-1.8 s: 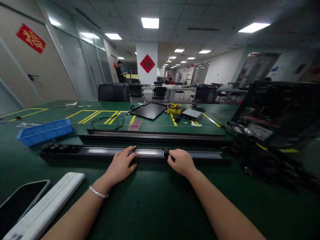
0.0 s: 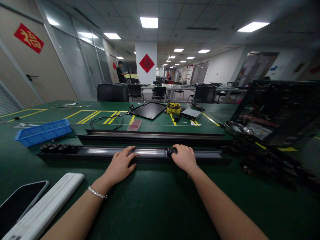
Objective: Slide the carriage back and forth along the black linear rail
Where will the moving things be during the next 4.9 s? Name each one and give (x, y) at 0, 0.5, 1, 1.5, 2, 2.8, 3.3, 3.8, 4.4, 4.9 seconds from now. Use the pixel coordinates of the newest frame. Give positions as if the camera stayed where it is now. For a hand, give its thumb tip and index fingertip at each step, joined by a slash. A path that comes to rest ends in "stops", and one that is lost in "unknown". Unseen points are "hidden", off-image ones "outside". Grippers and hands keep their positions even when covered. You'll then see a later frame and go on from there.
black rail carriage: (172, 152) (173, 152) (174, 152) (175, 152) (176, 152) (176, 152) (176, 152) stops

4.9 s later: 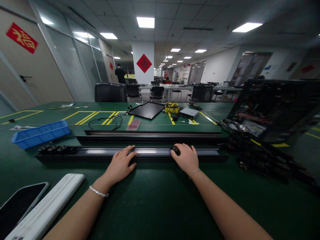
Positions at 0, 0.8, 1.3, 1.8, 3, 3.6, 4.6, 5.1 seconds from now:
black rail carriage: (178, 150) (179, 150) (179, 150) (180, 149) (183, 150) (184, 149) (188, 150) (191, 149)
right hand: (173, 151)/(174, 147) (175, 151)/(175, 148) (175, 151)/(178, 146) (177, 151)/(179, 145) (179, 151)/(182, 146) (182, 151)/(182, 144) (185, 151)/(186, 137) (187, 150)/(189, 138)

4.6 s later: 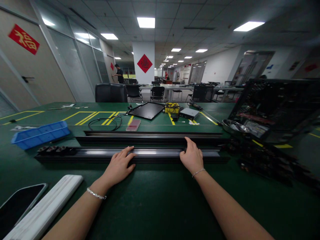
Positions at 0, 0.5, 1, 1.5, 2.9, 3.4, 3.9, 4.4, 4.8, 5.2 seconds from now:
black rail carriage: (187, 151) (190, 150) (193, 150) (196, 150) (204, 150) (207, 149) (209, 150) (210, 149) stops
right hand: (185, 152)/(186, 138) (187, 151)/(189, 139) (188, 151)/(190, 142) (192, 151)/(192, 140) (199, 151)/(200, 141) (200, 151)/(202, 143) (202, 151)/(204, 143) (203, 151)/(204, 144) stops

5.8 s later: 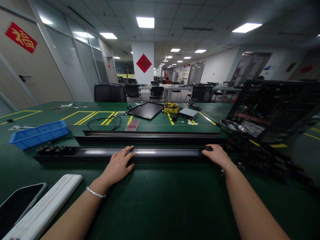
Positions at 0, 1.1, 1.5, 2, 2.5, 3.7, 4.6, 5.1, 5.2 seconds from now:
black rail carriage: (210, 150) (214, 149) (216, 149) (218, 149) (219, 149) (238, 150) hidden hidden hidden
right hand: (203, 150)/(205, 147) (206, 150)/(211, 144) (209, 150)/(213, 144) (210, 150)/(214, 145) (212, 150)/(214, 145) (237, 151)/(239, 143) (184, 149)/(181, 145) stops

